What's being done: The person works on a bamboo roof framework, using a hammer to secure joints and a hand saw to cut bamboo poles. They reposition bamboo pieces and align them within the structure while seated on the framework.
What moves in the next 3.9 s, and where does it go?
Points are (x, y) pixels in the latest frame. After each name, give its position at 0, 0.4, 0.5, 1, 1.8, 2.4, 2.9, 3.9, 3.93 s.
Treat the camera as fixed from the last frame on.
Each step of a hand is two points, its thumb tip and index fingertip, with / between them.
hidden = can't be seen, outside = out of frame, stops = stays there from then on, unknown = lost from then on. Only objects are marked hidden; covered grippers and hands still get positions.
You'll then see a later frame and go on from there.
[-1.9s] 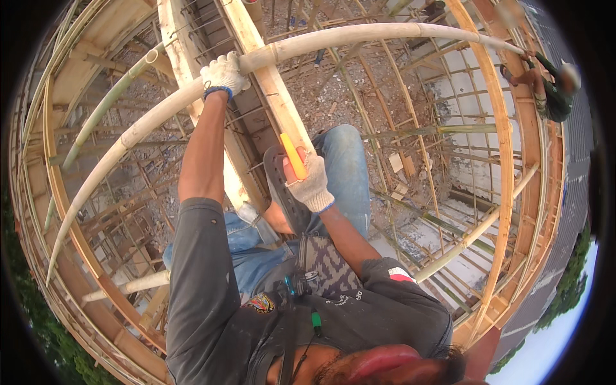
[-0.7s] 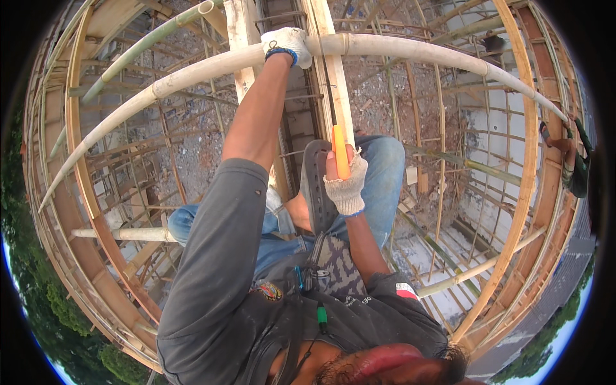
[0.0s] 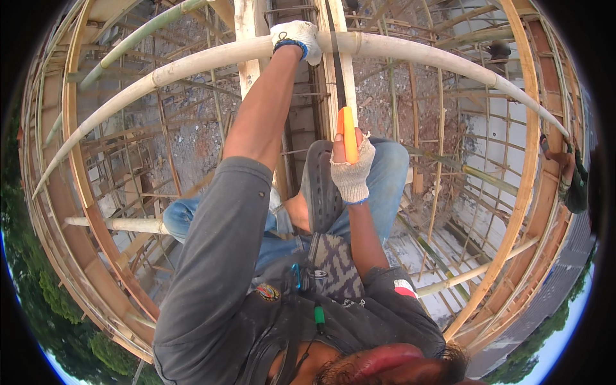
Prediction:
hand saw with orange-yellow handle: (343, 104) (341, 91) (344, 89) (340, 102) (339, 66) (345, 86) (344, 88) (343, 88) (341, 95)
right hand: (338, 135)/(343, 143) (334, 124)/(339, 130) (336, 123)/(339, 130) (337, 134)/(339, 134) (334, 101)/(338, 107) (342, 115)/(346, 119) (342, 119)/(344, 122) (338, 118)/(340, 117) (337, 123)/(339, 122)

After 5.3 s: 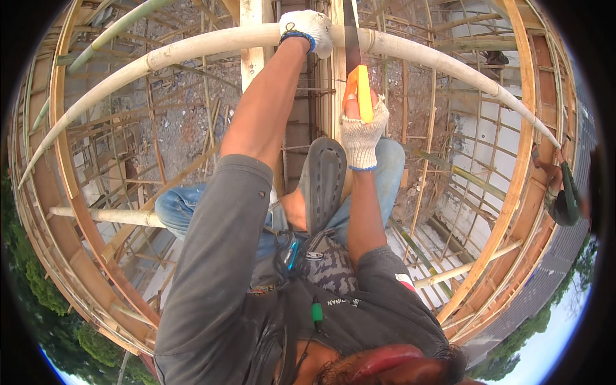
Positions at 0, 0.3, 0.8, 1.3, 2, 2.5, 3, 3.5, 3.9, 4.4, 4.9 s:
hand saw with orange-yellow handle: (354, 65) (351, 68) (346, 91) (358, 33) (349, 50) (348, 80) (345, 85) (364, 38) (355, 53) (350, 63) (342, 121)
left hand: (316, 49)/(321, 33) (315, 51)/(317, 36) (308, 50)/(312, 39) (319, 52)/(322, 38) (316, 52)/(318, 37) (313, 53)/(315, 35) (310, 50)/(312, 36) (327, 50)/(327, 39) (318, 51)/(319, 37) (320, 57)/(321, 42) (309, 55)/(307, 39)
right hand: (350, 96)/(351, 95) (347, 98)/(346, 101) (343, 123)/(343, 124) (349, 62)/(349, 62) (340, 81)/(341, 78) (345, 111)/(344, 111) (342, 119)/(342, 117) (351, 61)/(352, 63) (350, 83)/(347, 85) (346, 92)/(346, 94) (337, 157)/(338, 150)

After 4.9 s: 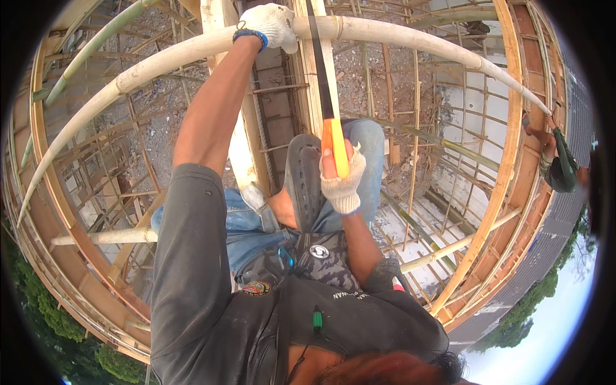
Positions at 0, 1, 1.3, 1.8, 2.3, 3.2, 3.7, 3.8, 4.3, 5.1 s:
hand saw with orange-yellow handle: (327, 112) (334, 104) (339, 105) (334, 62) (341, 37) (341, 50) (341, 116) (345, 103) (331, 83) (339, 79)
left hand: (288, 45)/(286, 29) (293, 33)/(289, 23) (294, 31)/(293, 19) (296, 35)/(293, 28) (305, 39)/(302, 28) (301, 42)/(300, 30) (291, 43)/(290, 30) (293, 44)/(292, 29) (295, 55)/(295, 41) (298, 51)/(301, 30)
right hand: (325, 149)/(326, 141) (333, 135)/(333, 134) (338, 110)/(336, 104) (333, 96)/(332, 95) (338, 67)/(338, 71) (341, 82)/(341, 81) (340, 130)/(341, 124) (343, 117)/(345, 112) (331, 115)/(331, 111) (340, 113)/(340, 115)

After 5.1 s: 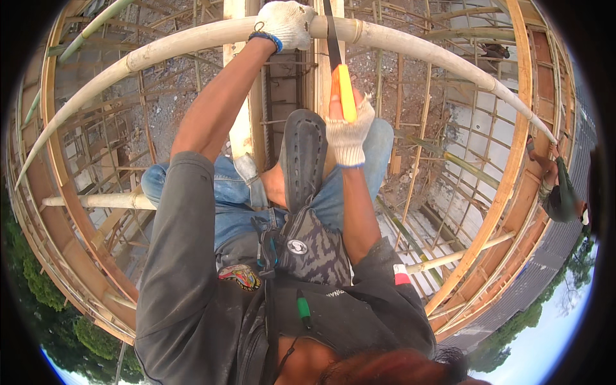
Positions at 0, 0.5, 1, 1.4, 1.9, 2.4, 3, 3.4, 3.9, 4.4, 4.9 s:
hand saw with orange-yellow handle: (337, 64) (320, 107) (286, 30) (303, 51) (302, 68) (307, 117) (310, 98) (320, 105) (295, 70) (302, 54) (299, 43)
left hand: (300, 39)/(306, 20) (292, 47)/(294, 18) (305, 47)/(299, 15) (295, 50)/(289, 25) (292, 47)/(290, 22) (285, 40)/(280, 11) (281, 43)/(279, 12) (294, 43)/(291, 19) (285, 44)/(288, 18) (292, 66)/(289, 34) (254, 128)/(238, 100)
right hand: (336, 98)/(335, 100) (326, 150)/(332, 125) (289, 114)/(292, 103) (312, 148)/(318, 126) (316, 131)/(317, 121) (315, 128)/(321, 114) (323, 144)/(325, 129) (331, 153)/(337, 151) (294, 121)/(308, 108) (305, 87)/(309, 85) (304, 77)/(310, 77)

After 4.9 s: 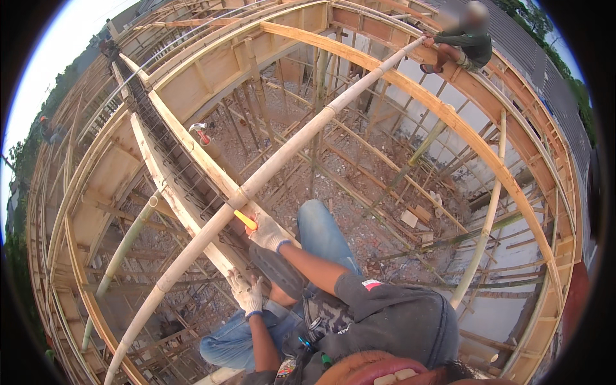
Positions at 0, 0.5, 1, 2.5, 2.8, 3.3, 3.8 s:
hand saw with orange-yellow handle: (237, 213) (244, 200) (245, 189) (231, 218) (231, 218) (231, 218) (259, 225)
left hand: (257, 279)/(234, 269) (270, 273)/(252, 268) (219, 244)/(199, 240) (161, 229)/(136, 212) (163, 266)/(132, 246) (163, 287)/(121, 269) (231, 241)/(210, 221)
right hand: (247, 227)/(251, 224) (249, 221)/(252, 216) (254, 217)/(255, 210) (297, 293)/(214, 249) (274, 290)/(175, 220) (230, 200)/(208, 125) (273, 256)/(276, 238)

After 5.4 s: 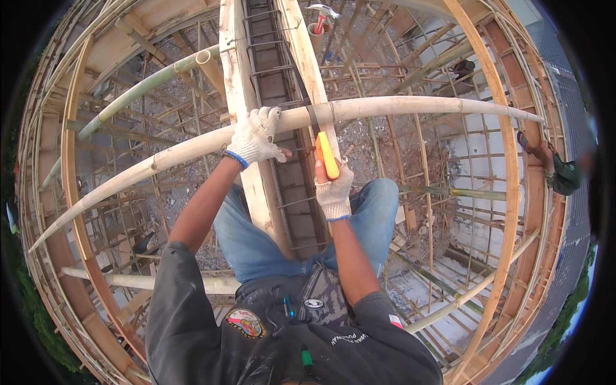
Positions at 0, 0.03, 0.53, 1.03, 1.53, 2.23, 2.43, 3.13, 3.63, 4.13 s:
hand saw with orange-yellow handle: (319, 133) (319, 132) (314, 102) (316, 97) (321, 117) (318, 126) (314, 105) (311, 100) (317, 122) (317, 111)
left hand: (276, 145)/(271, 108) (282, 145)/(276, 109) (280, 130)/(277, 111) (277, 117)/(278, 99) stops
right hand: (317, 161)/(319, 163) (318, 160)/(320, 162) (320, 130)/(323, 132) (322, 122)/(323, 131) (326, 144)/(330, 151) (322, 154)/(323, 153) (317, 141)/(320, 138) (314, 137)/(315, 138) (318, 147)/(319, 147) (318, 139)/(318, 138)

